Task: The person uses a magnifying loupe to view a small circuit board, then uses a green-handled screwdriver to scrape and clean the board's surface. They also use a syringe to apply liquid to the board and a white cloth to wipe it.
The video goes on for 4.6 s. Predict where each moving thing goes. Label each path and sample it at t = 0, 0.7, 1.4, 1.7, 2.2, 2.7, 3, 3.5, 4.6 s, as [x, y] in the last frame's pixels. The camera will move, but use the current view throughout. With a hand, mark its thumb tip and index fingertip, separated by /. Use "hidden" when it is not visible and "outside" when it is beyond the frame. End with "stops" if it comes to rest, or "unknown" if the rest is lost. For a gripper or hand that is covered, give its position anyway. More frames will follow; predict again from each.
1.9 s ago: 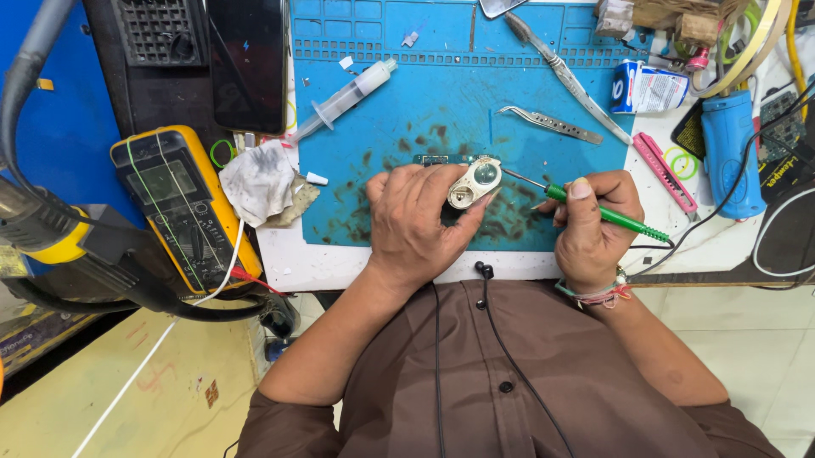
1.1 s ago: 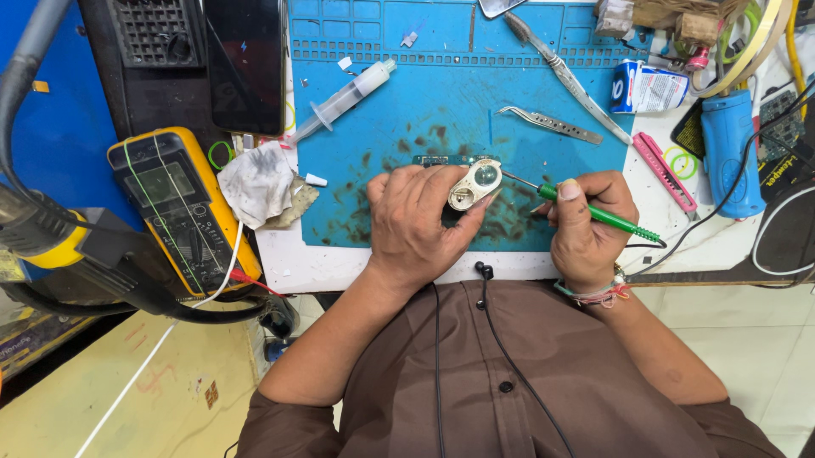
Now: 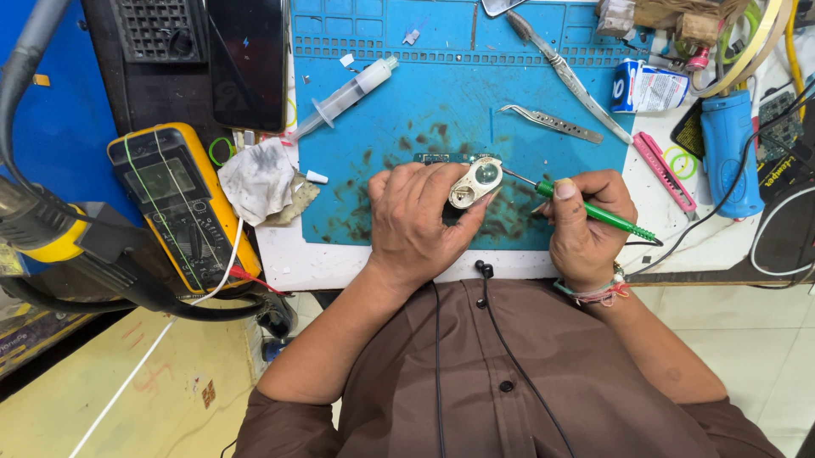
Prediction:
silver magnifying loupe: [475, 182] [475, 183] [475, 183] [475, 182] [475, 183] [474, 183] [474, 182] [475, 182] [380, 148]
small green circuit board: [441, 159] [441, 159] [441, 159] [441, 159] [441, 159] [441, 159] [441, 159] [441, 159] [468, 175]

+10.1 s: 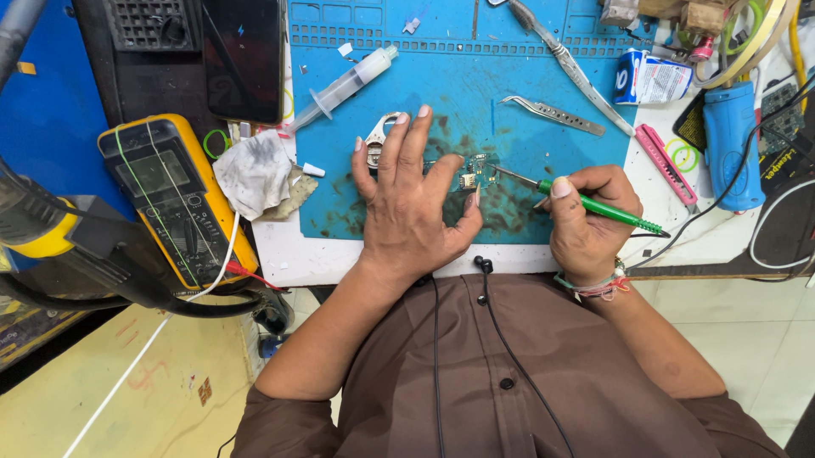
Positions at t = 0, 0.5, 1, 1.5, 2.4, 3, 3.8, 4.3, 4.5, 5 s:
green-handled screwdriver-like tool: [581, 201] [583, 201] [581, 186] [560, 255] [589, 244] [541, 232] [541, 233] [551, 229] [548, 224] [583, 219]
small green circuit board: [465, 168] [466, 169] [465, 171] [457, 178] [465, 146] [464, 148] [465, 145] [466, 143] [465, 151] [465, 151]
clear plastic syringe: [346, 85] [346, 85] [346, 85] [346, 85] [346, 85] [346, 85] [346, 85] [346, 85] [346, 85] [382, 166]
left hand: [475, 199]/[455, 162] [475, 198]/[454, 161] [469, 210]/[459, 176] [451, 226]/[477, 176] [451, 200]/[460, 147] [460, 216]/[456, 200] [461, 212]/[456, 199] [457, 209]/[452, 193] [369, 144]/[331, 106] [383, 178]/[359, 155]
right hand: [560, 180]/[569, 186] [564, 180]/[573, 184] [567, 171]/[573, 164] [552, 262]/[541, 247] [576, 237]/[578, 228] [529, 230]/[536, 220] [529, 230]/[536, 219] [539, 224]/[546, 216] [538, 221]/[545, 213] [561, 217]/[561, 192]

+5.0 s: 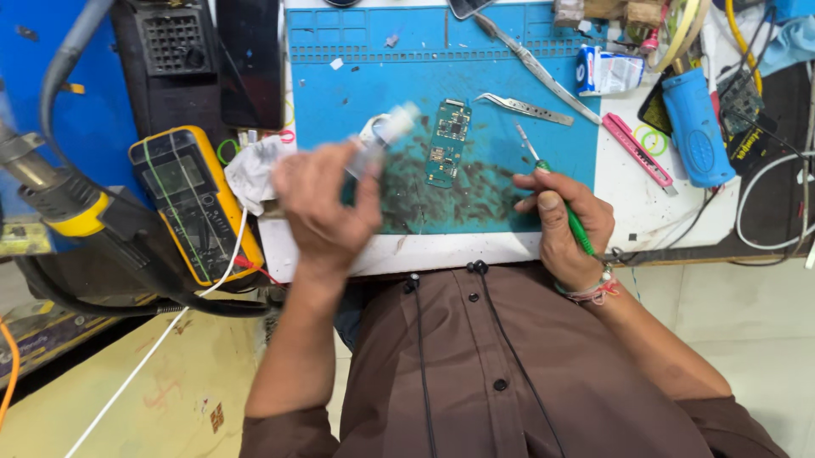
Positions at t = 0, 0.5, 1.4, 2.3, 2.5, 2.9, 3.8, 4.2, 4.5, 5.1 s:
green-handled screwdriver-like tool: [558, 193] [519, 120] [532, 175] [520, 180] [520, 180] [518, 182] [516, 188] [503, 215] [559, 189] [516, 213]
clear plastic syringe: [373, 151] [418, 204] [418, 202] [424, 205] [426, 206] [428, 209] [300, 110] stops
curved metal tweezers: [526, 108] [488, 115] [494, 183] [497, 181] [497, 184] [496, 187] [481, 180] [469, 213] [414, 199] [421, 202]
left hand: [374, 163]/[353, 144] [411, 222]/[397, 202] [413, 220]/[397, 199] [416, 222]/[401, 200] [415, 223]/[402, 201] [415, 223]/[402, 202] [471, 222]/[487, 201] [462, 213]/[471, 196] [435, 192]/[427, 176] [426, 199]/[423, 186]
right hand: [538, 193]/[536, 171] [507, 128]/[499, 112] [493, 198]/[513, 170] [512, 187]/[504, 175] [511, 189]/[503, 177] [510, 190]/[502, 181] [494, 198]/[500, 174] [492, 235]/[491, 197] [549, 207]/[549, 155] [508, 214]/[518, 201]

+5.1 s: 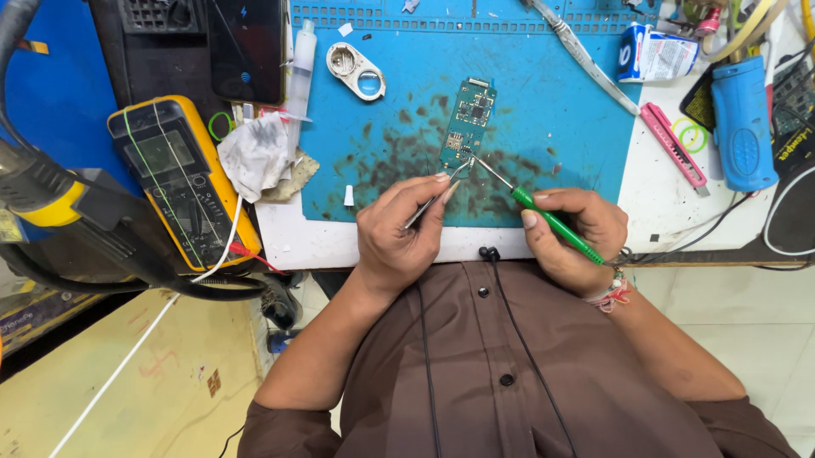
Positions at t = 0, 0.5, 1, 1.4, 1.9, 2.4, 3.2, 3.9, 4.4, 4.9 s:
right hand: [531, 211]/[544, 199] [524, 221]/[539, 213] stops

